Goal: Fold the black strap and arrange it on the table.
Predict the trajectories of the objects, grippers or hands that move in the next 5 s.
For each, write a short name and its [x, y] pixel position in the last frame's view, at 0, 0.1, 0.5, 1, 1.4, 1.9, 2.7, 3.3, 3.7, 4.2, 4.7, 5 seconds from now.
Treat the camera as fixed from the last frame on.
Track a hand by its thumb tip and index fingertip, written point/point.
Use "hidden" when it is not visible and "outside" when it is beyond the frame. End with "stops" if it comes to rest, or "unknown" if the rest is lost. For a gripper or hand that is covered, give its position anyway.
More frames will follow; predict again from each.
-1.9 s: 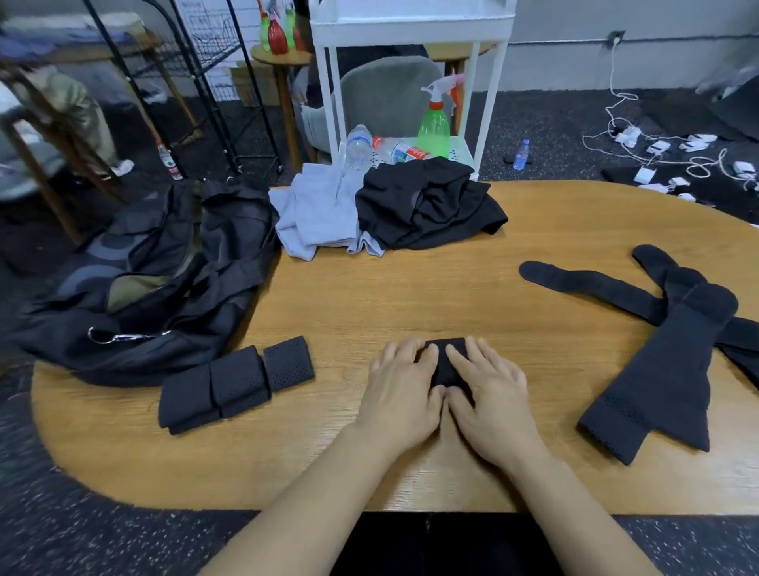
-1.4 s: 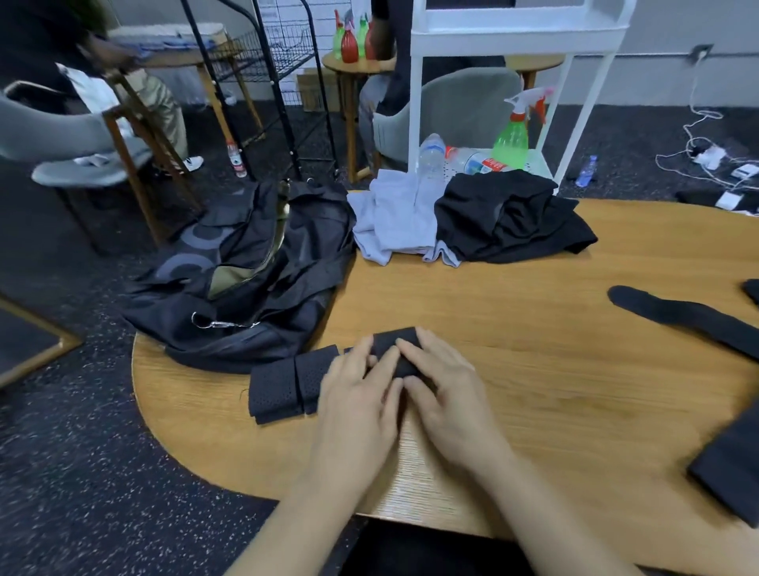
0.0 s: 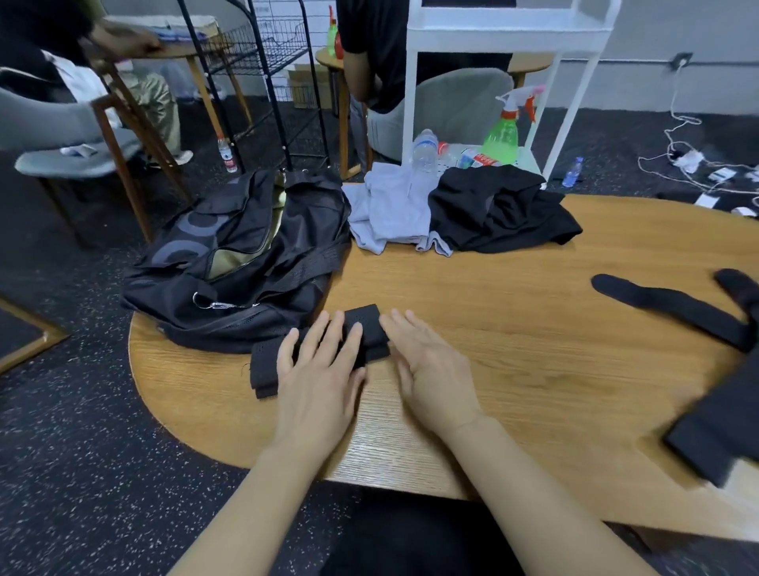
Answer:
black elastic strap: [719, 422] [719, 422] [719, 422] outside outside [699, 389] [696, 363] [734, 367] [711, 360] [681, 347] [668, 327] [670, 321]
black elastic strap: [747, 428] [747, 428] [747, 428] outside outside outside stops
left hand: [357, 365]/[350, 330] [402, 368]/[400, 335] [599, 406]/[614, 393] [678, 456]/[686, 434] [585, 445]/[578, 415] [562, 445]/[559, 415] [573, 447]/[568, 416] [561, 447]/[572, 387] [543, 440]/[565, 383] [561, 403]/[562, 353] [563, 408]/[565, 365] [555, 415]/[556, 380]
right hand: [397, 352]/[380, 317] [449, 353]/[433, 316] [687, 393]/[678, 357] [752, 421]/outside [737, 420]/[729, 399] [585, 402]/[565, 370] [600, 334]/[587, 291] [581, 437]/[578, 383] [595, 470]/[584, 384] [575, 393]/[586, 363] [576, 398]/[572, 374] [587, 428]/[567, 383]

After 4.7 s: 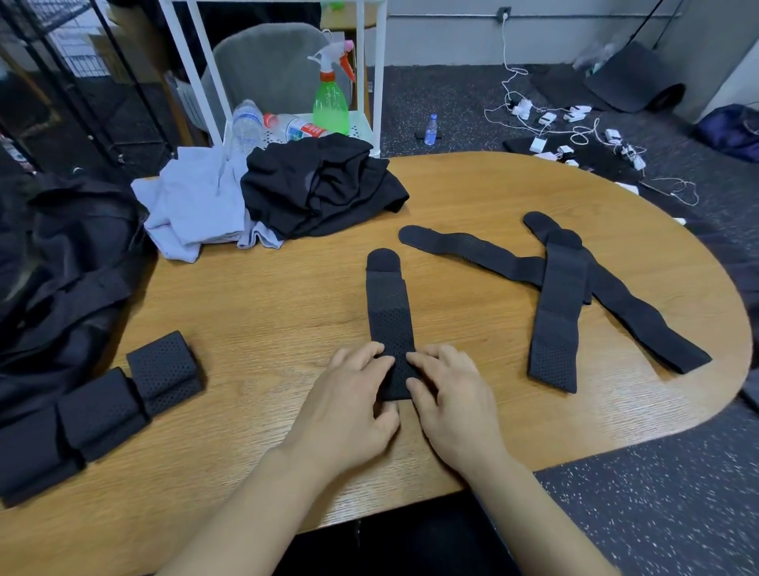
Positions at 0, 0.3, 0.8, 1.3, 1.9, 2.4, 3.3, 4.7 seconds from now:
black elastic strap: [390, 329] [390, 336] [376, 325] [377, 316] [378, 314] [379, 332] [376, 320] [378, 339]
left hand: [397, 392]/[397, 344] [388, 403]/[391, 362] [368, 381]/[376, 356] [366, 345]/[363, 344] [374, 367]/[371, 324] [362, 378]/[370, 354] [362, 339]/[367, 313] [357, 346]/[353, 364]
right hand: [408, 377]/[406, 351] [413, 409]/[401, 363] [406, 374]/[395, 357] [393, 334]/[398, 323] [386, 360]/[381, 348] [397, 376]/[391, 340] [381, 360]/[386, 330] [390, 338]/[388, 333]

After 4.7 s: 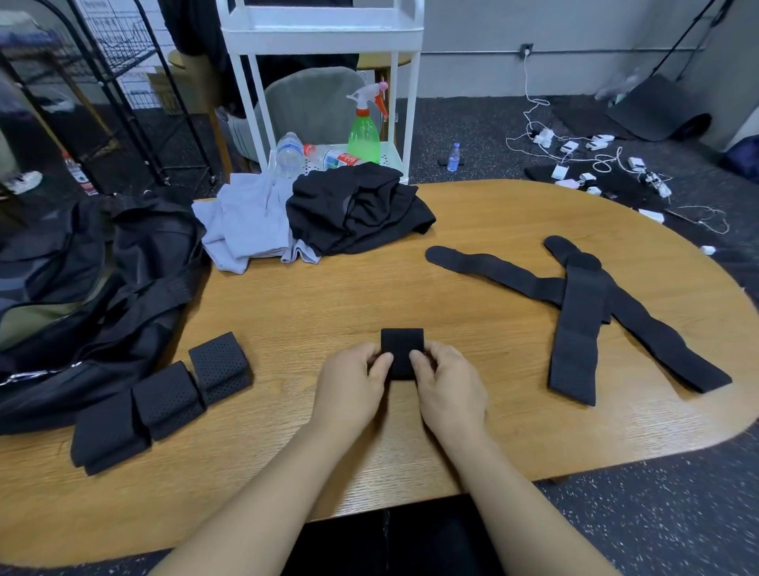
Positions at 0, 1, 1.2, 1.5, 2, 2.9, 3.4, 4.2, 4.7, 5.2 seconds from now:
black elastic strap: [402, 353] [398, 353] [364, 366] [231, 387] [85, 416] [106, 412] stops
black elastic strap: [579, 329] [579, 329] [579, 329] [579, 329] [579, 329] [579, 329] [579, 329] [487, 341] [413, 356] [410, 356]
black elastic strap: [515, 278] [515, 278] [515, 278] [515, 278] [515, 278] [515, 278] [515, 278] [530, 292] [535, 288] [531, 285]
left hand: [388, 352]/[383, 370] [387, 362]/[389, 338] [353, 378]/[355, 350] [228, 412]/[228, 377] [83, 439]/[91, 415] [305, 387]/[308, 357] [505, 382]/[515, 363] [492, 393]/[490, 367] [411, 413]/[413, 385] [409, 413]/[411, 388]
right hand: [419, 346]/[416, 342] [400, 379]/[406, 348] [376, 393]/[374, 356] [250, 418]/[250, 376] [112, 432]/[121, 410] [358, 373]/[359, 349] [604, 346]/[599, 323] [586, 339]/[591, 351] [564, 361]/[575, 354] [430, 347]/[400, 321]

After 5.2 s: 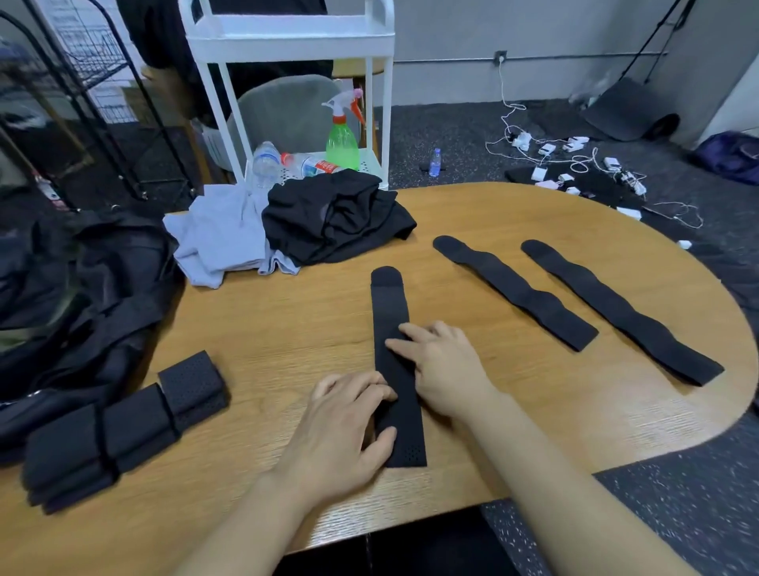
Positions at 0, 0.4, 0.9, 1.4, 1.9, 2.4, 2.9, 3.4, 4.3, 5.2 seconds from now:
black elastic strap: [395, 366] [394, 360] [394, 359] [392, 342] [392, 340] [384, 356] [384, 355] [384, 350] [375, 378] [372, 372]
left hand: [395, 428]/[397, 400] [395, 427]/[396, 400] [388, 473]/[400, 389] [391, 389]/[386, 334] [397, 404]/[396, 366] [387, 413]/[392, 386] [375, 381]/[375, 396] [378, 376]/[377, 366] [366, 411]/[371, 401] [369, 392]/[375, 359]
right hand: [415, 356]/[383, 330] [413, 323]/[386, 301] [449, 459]/[421, 381] [408, 387]/[412, 348] [405, 382]/[406, 355] [415, 407]/[408, 384] [410, 368]/[413, 362] [404, 370]/[403, 350] [404, 400]/[398, 382] [401, 406]/[391, 386]

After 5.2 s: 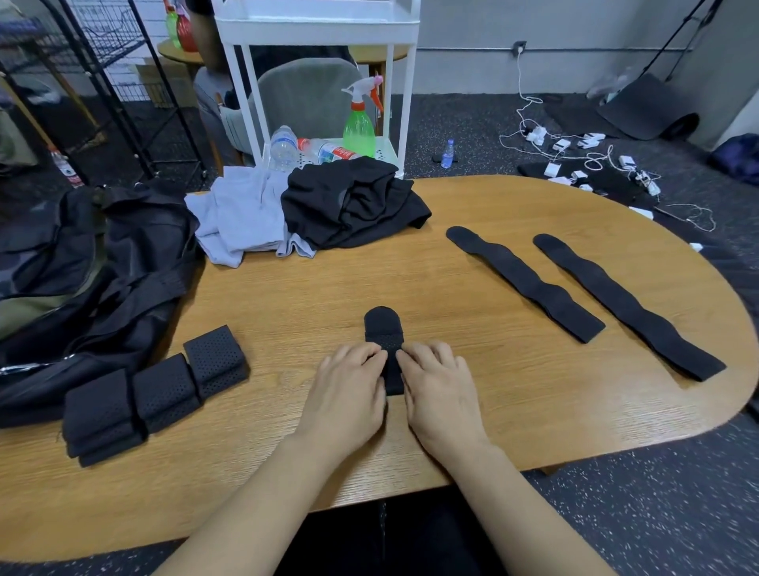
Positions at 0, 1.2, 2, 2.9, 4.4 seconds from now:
black elastic strap: [387, 352] [383, 356] [381, 357] [153, 358] [159, 376]
left hand: [382, 372]/[388, 341] [368, 356]/[364, 368] [371, 359]/[371, 336] [157, 397]/[149, 365] [448, 351]/[454, 337]
right hand: [411, 387]/[402, 367] [401, 348]/[402, 336] [383, 367]/[391, 333] [168, 381]/[154, 359] [489, 341]/[480, 317]

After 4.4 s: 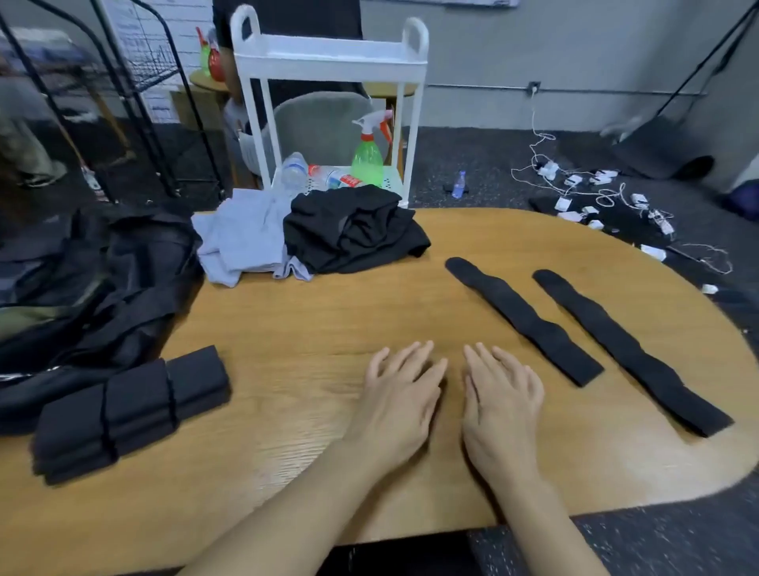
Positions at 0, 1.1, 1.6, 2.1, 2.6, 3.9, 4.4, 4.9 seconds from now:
black elastic strap: [522, 317] [456, 362] [423, 379] [424, 381] [421, 374] [412, 353] [403, 369] [401, 357]
left hand: [435, 386]/[444, 371] [455, 408]/[456, 398] [406, 441]/[412, 428] [419, 429]/[424, 417] [425, 453]/[428, 373] [428, 419]/[416, 392] [395, 419]/[404, 392] [382, 390]/[385, 381]
right hand: [478, 378]/[471, 352] [510, 379]/[500, 354] [442, 371]/[423, 349] [466, 342]/[438, 301] [452, 457]/[438, 391] [433, 405]/[433, 391] [431, 427]/[431, 392] [415, 386]/[427, 369]

